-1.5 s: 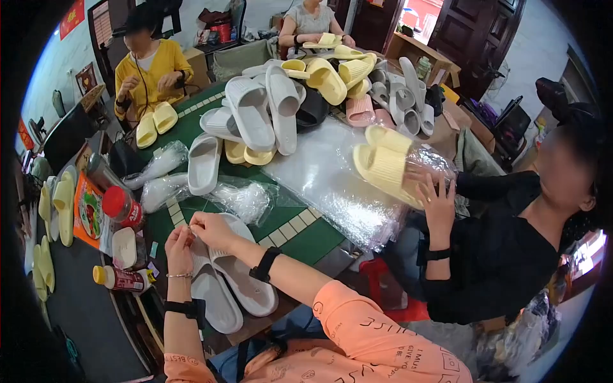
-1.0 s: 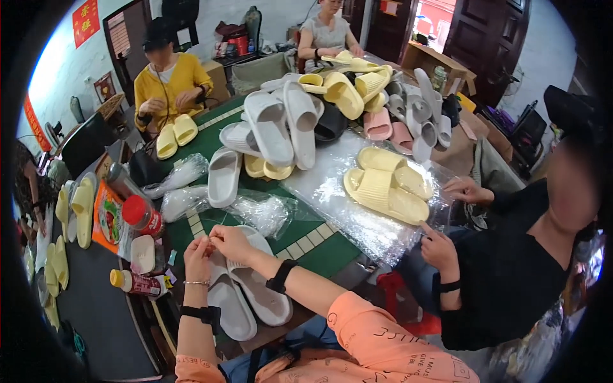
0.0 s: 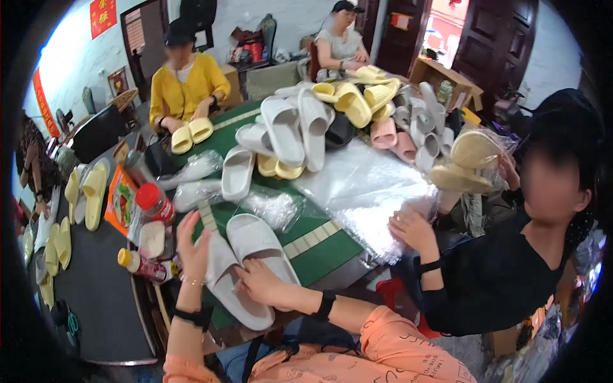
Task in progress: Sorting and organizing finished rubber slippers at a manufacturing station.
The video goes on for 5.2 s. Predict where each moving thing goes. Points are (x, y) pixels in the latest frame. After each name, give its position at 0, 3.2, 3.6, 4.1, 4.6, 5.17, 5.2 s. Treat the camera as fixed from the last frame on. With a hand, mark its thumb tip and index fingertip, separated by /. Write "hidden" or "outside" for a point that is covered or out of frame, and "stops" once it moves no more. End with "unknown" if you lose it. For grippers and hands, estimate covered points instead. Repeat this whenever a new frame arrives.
pair of gray slippers: (245, 268) (324, 154) stops
pair of yellow slippers: (88, 193) (137, 191) (301, 232) (250, 264) (255, 269) (240, 276) (238, 274)
left hand: (203, 231)/(195, 214) (140, 278)/(123, 256) (263, 300)/(253, 286) (205, 311)/(187, 300) (216, 281)/(199, 259) (249, 278)/(238, 251) (261, 276)/(253, 249)
right hand: (241, 284)/(236, 267) (253, 288)/(247, 246) (327, 263)/(321, 241) (272, 264)/(262, 256) (289, 264)/(286, 255) (294, 220)/(300, 217) (291, 220)/(297, 217)

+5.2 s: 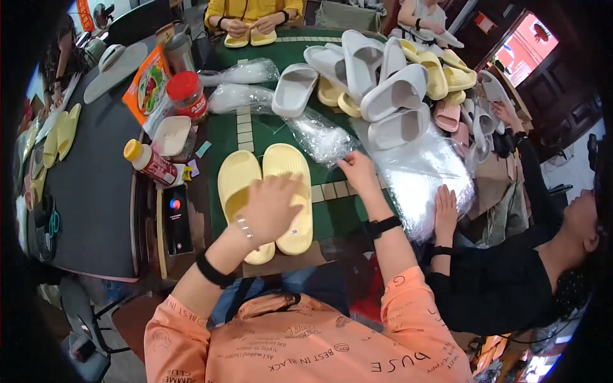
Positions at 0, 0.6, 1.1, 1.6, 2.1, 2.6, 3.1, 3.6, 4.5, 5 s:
thin clear plastic tie: (338, 161) (346, 179) (430, 234) (295, 228) (241, 190) (226, 189) (248, 153) (238, 134) (271, 147) (281, 138)
left hand: (295, 209)/(298, 176) (335, 176)/(342, 165) (358, 194)/(363, 183) (230, 146)/(237, 138) (253, 164)/(250, 164) (242, 156)/(243, 164) (248, 149)/(246, 146) (233, 132)/(238, 122) (268, 139)/(269, 134) (276, 133)/(276, 121)
right hand: (341, 160)/(348, 160) (356, 182)/(358, 183) (470, 262)/(462, 265) (308, 235)/(301, 232) (237, 201)/(234, 193) (228, 192)/(227, 190) (326, 232)/(323, 219) (303, 234)/(301, 230) (276, 204)/(275, 196) (285, 140)/(283, 140)

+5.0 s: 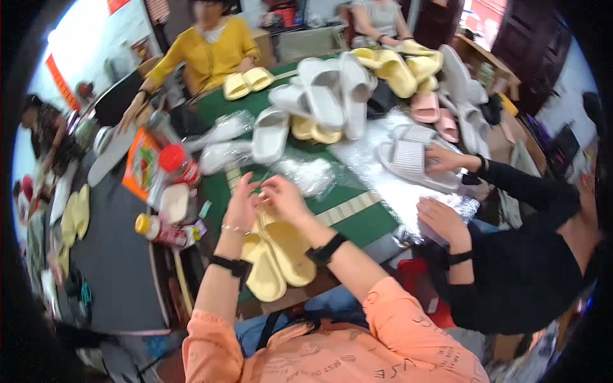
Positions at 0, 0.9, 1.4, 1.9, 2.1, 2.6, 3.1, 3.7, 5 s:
thin clear plastic tie: (260, 188) (258, 187) (250, 191) (257, 190) (257, 192) (253, 191) (255, 192) (267, 192) (268, 203)
left hand: (252, 185)/(252, 173) (248, 186)/(254, 190) (243, 188)/(247, 190) (253, 191)/(256, 189) (255, 195)/(257, 190) (247, 190)/(250, 187) (250, 191)/(252, 189) (264, 188)/(267, 189) (262, 203)/(262, 197)
right hand: (264, 188)/(263, 188) (265, 189)/(264, 183) (255, 195)/(258, 195) (259, 192)/(260, 195) (258, 191)/(260, 195) (258, 194)/(260, 195) (259, 194)/(261, 196) (269, 193)/(271, 198) (265, 262)/(263, 238)

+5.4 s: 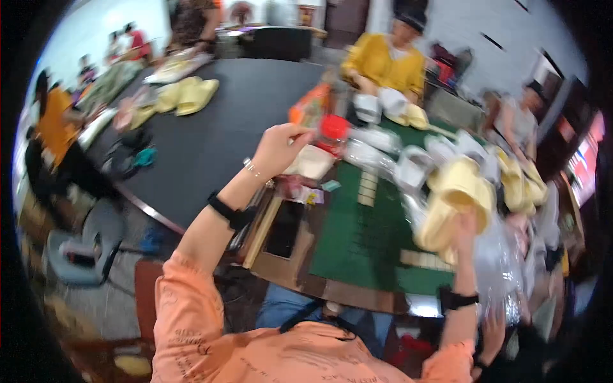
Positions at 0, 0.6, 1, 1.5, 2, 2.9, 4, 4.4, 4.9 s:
pair of yellow slippers: (455, 206) (470, 227) stops
pair of black slippers: (126, 155) (126, 155) (126, 155) (130, 153) (132, 148) (94, 152) (388, 265) (369, 251) (368, 245)
left hand: (313, 136)/(315, 132) (148, 162)/(148, 162) (126, 172)/(121, 170) (124, 159)/(112, 161) (131, 148)/(123, 138) (98, 148)/(90, 150) (369, 253)/(368, 260) (365, 235)/(365, 240) (366, 228)/(369, 234)
right hand: (463, 224)/(471, 211) (464, 234)/(475, 221) (331, 264)/(320, 236) (251, 278)/(234, 246) (251, 281)/(236, 250) (251, 276)/(230, 244) (422, 270)/(419, 258) (407, 243)/(402, 238) (429, 236)/(429, 239)

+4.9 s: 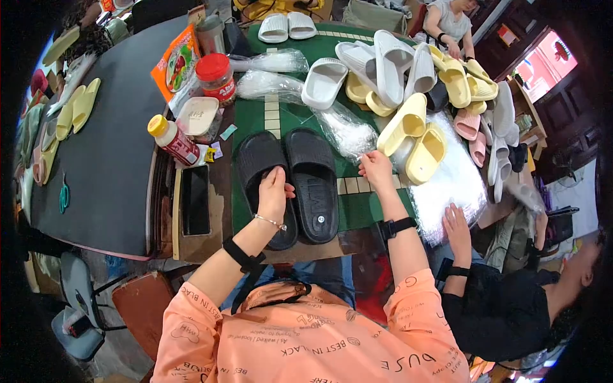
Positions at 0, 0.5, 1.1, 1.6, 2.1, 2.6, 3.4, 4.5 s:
thin clear plastic tie: (362, 156) (374, 204) (373, 232) (289, 231) (260, 171) (276, 135) (301, 170) (303, 143)
left hand: (280, 167)/(288, 173) (316, 207)/(319, 202) (365, 237)/(365, 248) (280, 179)/(286, 183) (261, 138)/(255, 143) (263, 130)/(267, 133) (291, 127)/(292, 132) (301, 133)/(304, 136)
right hand: (364, 154)/(364, 157) (379, 206)/(380, 211) (380, 235)/(379, 231) (292, 251)/(288, 260) (264, 174)/(261, 177) (315, 223)/(314, 226) (320, 184)/(319, 180) (306, 180)/(305, 174)

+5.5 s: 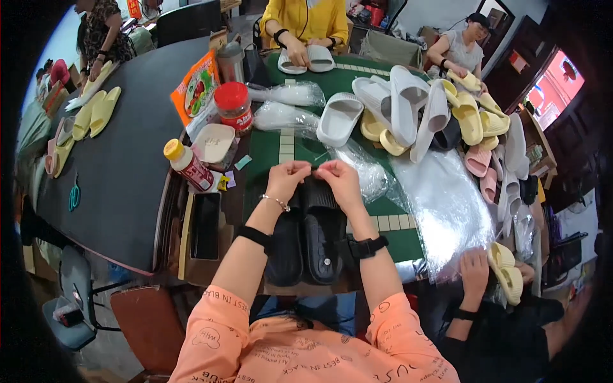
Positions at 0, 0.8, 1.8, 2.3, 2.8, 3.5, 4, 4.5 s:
right hand: (320, 172)/(320, 168) (313, 170)/(312, 172) (311, 172)/(312, 176) (307, 169)/(308, 173) (310, 171)/(309, 172) stops

